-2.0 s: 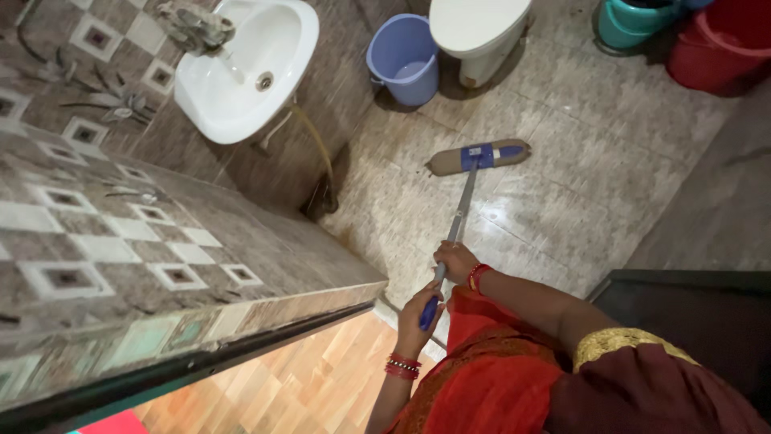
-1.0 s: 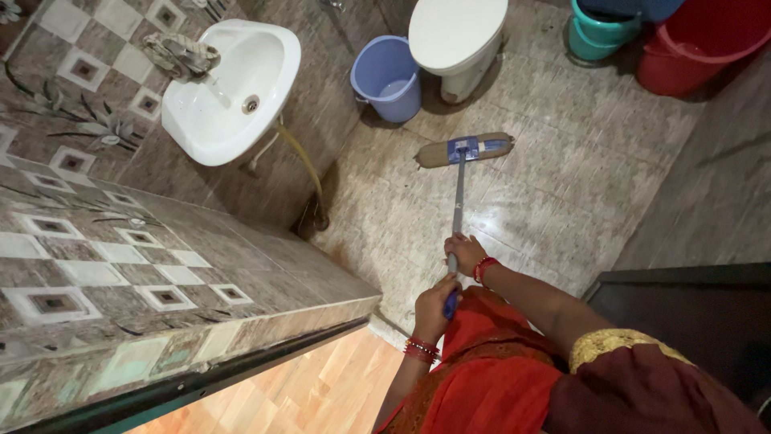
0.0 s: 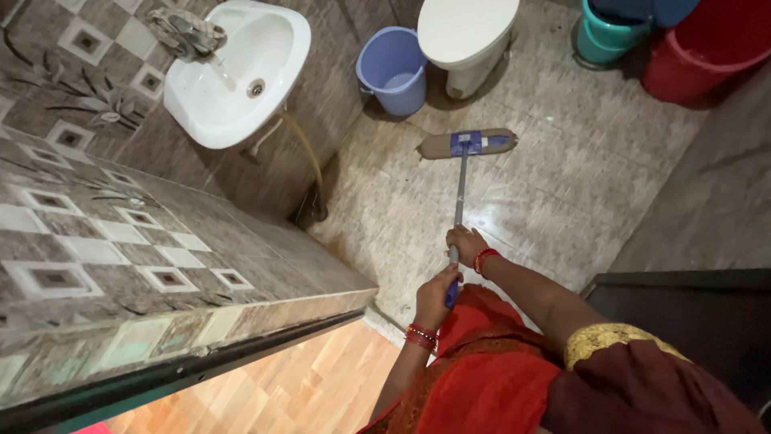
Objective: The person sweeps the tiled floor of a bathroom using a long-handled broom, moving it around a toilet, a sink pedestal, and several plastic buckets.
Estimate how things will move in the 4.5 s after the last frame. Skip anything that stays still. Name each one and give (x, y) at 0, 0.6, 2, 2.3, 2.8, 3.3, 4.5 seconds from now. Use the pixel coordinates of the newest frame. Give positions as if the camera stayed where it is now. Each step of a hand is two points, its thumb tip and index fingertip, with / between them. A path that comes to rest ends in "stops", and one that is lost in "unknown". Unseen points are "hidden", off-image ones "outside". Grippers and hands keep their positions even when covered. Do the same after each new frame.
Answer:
long-handled flat mop with blue and brown head: (461, 182) (457, 207) (462, 188) (463, 187) (464, 176) (461, 207) (457, 185)
left hand: (461, 288)/(458, 279) (445, 311)/(443, 296) (458, 291)/(460, 280) (458, 292)/(461, 280) (462, 276)/(463, 270) (451, 302)/(448, 284) (463, 282)/(461, 272)
right hand: (444, 252)/(451, 247) (433, 275)/(440, 270) (443, 257)/(450, 250) (446, 256)/(453, 252) (446, 244)/(453, 237) (439, 272)/(444, 262) (447, 249)/(448, 237)

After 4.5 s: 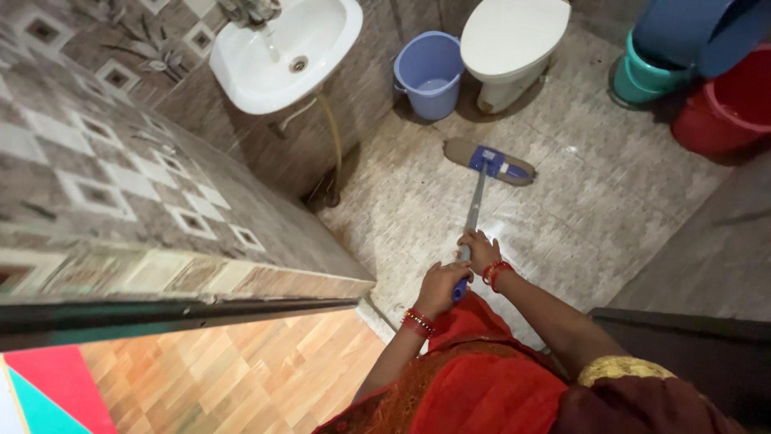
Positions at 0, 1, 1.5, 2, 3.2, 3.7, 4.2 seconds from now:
long-handled flat mop with blue and brown head: (478, 194) (480, 181) (483, 177) (484, 223) (495, 183) (504, 235) (515, 209)
left hand: (468, 289)/(468, 279) (498, 240)/(493, 238) (503, 240)/(496, 235) (531, 282)/(514, 276) (547, 232)/(537, 235) (572, 293)/(551, 290) (574, 248)/(556, 247)
right hand: (455, 255)/(458, 244) (469, 211)/(467, 215) (467, 213)/(471, 212) (481, 250)/(483, 246) (489, 211)/(498, 206) (508, 258)/(512, 257) (518, 231)/(515, 226)

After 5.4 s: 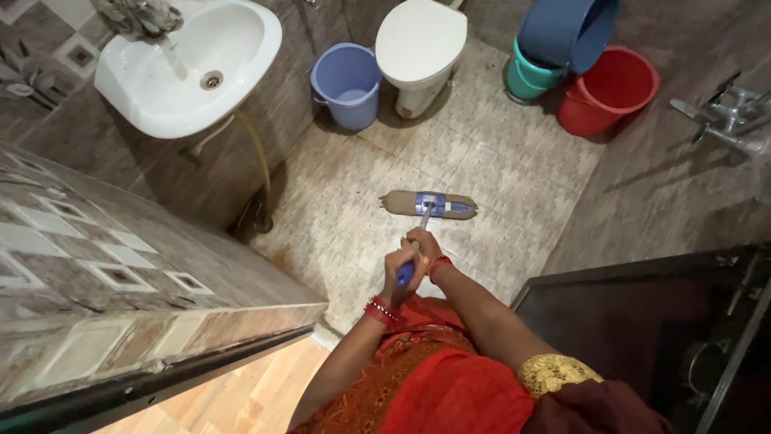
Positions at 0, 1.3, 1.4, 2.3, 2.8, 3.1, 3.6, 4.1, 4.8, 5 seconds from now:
long-handled flat mop with blue and brown head: (425, 218) (445, 166) (446, 174) (466, 193) (478, 164) (478, 176) (466, 215) (482, 190) (493, 173) (487, 186)
left hand: (427, 258)/(417, 266) (453, 211)/(448, 218) (452, 221)/(445, 227) (468, 230)/(457, 236) (482, 210)/(473, 216) (479, 237)/(472, 241) (473, 282)/(465, 284) (490, 252)/(476, 254) (496, 237)/(486, 241) (491, 258)/(478, 259)
right hand: (401, 241)/(406, 241) (423, 197)/(428, 197) (428, 192)/(431, 199) (438, 214)/(445, 213) (461, 186)/(464, 193) (459, 203)/(461, 208) (441, 243)/(448, 245) (466, 214)/(468, 219) (469, 204)/(472, 208) (460, 223)/(464, 222)

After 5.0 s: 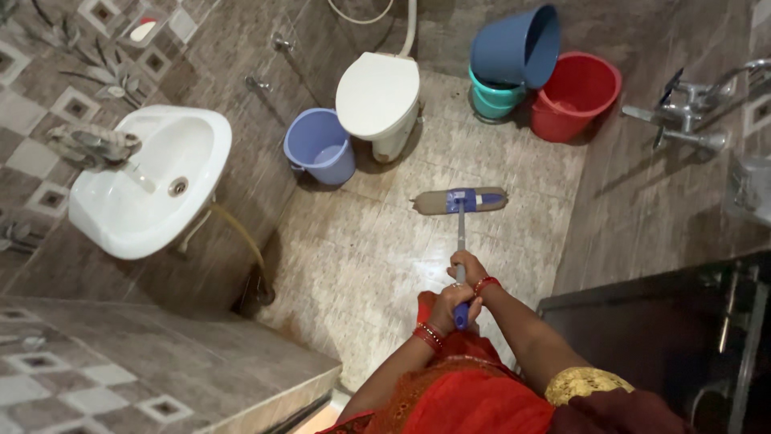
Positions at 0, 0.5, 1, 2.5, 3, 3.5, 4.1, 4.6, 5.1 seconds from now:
long-handled flat mop with blue and brown head: (461, 225) (455, 253) (465, 214) (462, 241) (469, 208) (467, 220) (466, 242) (470, 207) (472, 208)
left hand: (480, 300)/(468, 304) (473, 330)/(463, 333) (481, 294)/(472, 300) (475, 311)/(463, 316) (487, 295)/(474, 301) (482, 305)/(469, 307) (475, 317)/(466, 320) (485, 296)/(474, 302) (482, 294)/(471, 299)
right hand: (446, 265)/(449, 263) (438, 290)/(442, 287) (450, 261)/(455, 261) (452, 265)/(454, 270) (455, 264)/(460, 260) (451, 269)/(455, 265) (451, 270)/(454, 276) (456, 262)/(459, 258) (458, 263)/(460, 256)

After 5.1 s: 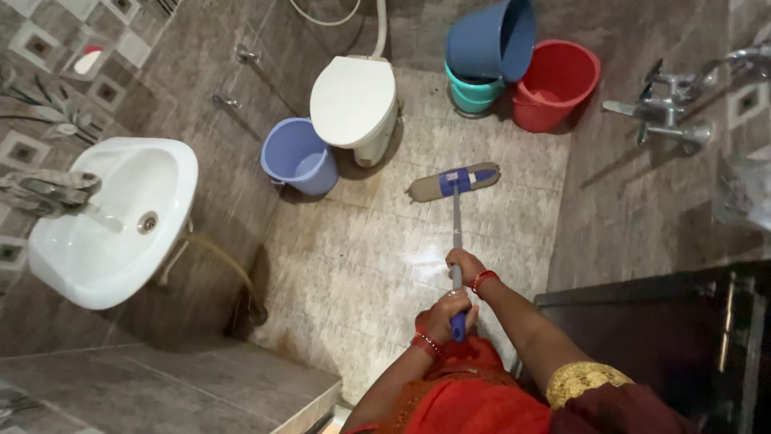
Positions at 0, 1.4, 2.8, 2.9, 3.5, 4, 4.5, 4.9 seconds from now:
long-handled flat mop with blue and brown head: (457, 216) (459, 208) (466, 225) (468, 217) (467, 214) (458, 251) (464, 228) (466, 205)
left hand: (474, 307)/(463, 313) (476, 297)/(464, 304) (462, 296)/(453, 304) (468, 296)/(458, 302) (477, 298)/(465, 303) (468, 339)/(455, 341) (468, 308)/(459, 313) (479, 297)/(469, 302)
right hand: (448, 271)/(449, 265) (449, 264)/(452, 259) (443, 269)/(447, 267) (447, 266)/(450, 261) (451, 265)/(454, 259) (446, 280)/(448, 290) (446, 268)/(448, 273) (453, 254)/(456, 258)

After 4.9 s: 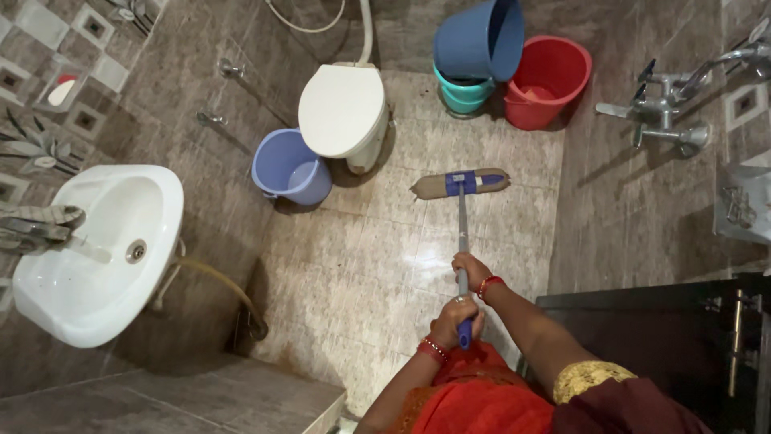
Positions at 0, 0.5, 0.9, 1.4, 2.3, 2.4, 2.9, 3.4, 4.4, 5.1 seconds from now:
long-handled flat mop with blue and brown head: (463, 218) (460, 243) (454, 272) (453, 240) (444, 255) (444, 264) (444, 263) (443, 227) (419, 275) (425, 231)
left hand: (481, 314)/(471, 320) (475, 334)/(464, 338) (469, 363)/(463, 366) (479, 329)/(470, 334) (467, 356)/(458, 358) (464, 369)/(457, 373) (469, 349)/(462, 352) (476, 325)/(467, 331) (448, 363)/(441, 368) (470, 324)/(460, 332)
right hand: (453, 267)/(456, 271) (448, 287)/(448, 286) (441, 306)/(445, 312) (449, 274)/(450, 279) (436, 284)/(433, 286) (436, 294)/(432, 293) (438, 289)/(441, 296) (439, 275)/(444, 283) (416, 299)/(419, 304) (431, 279)/(433, 285)

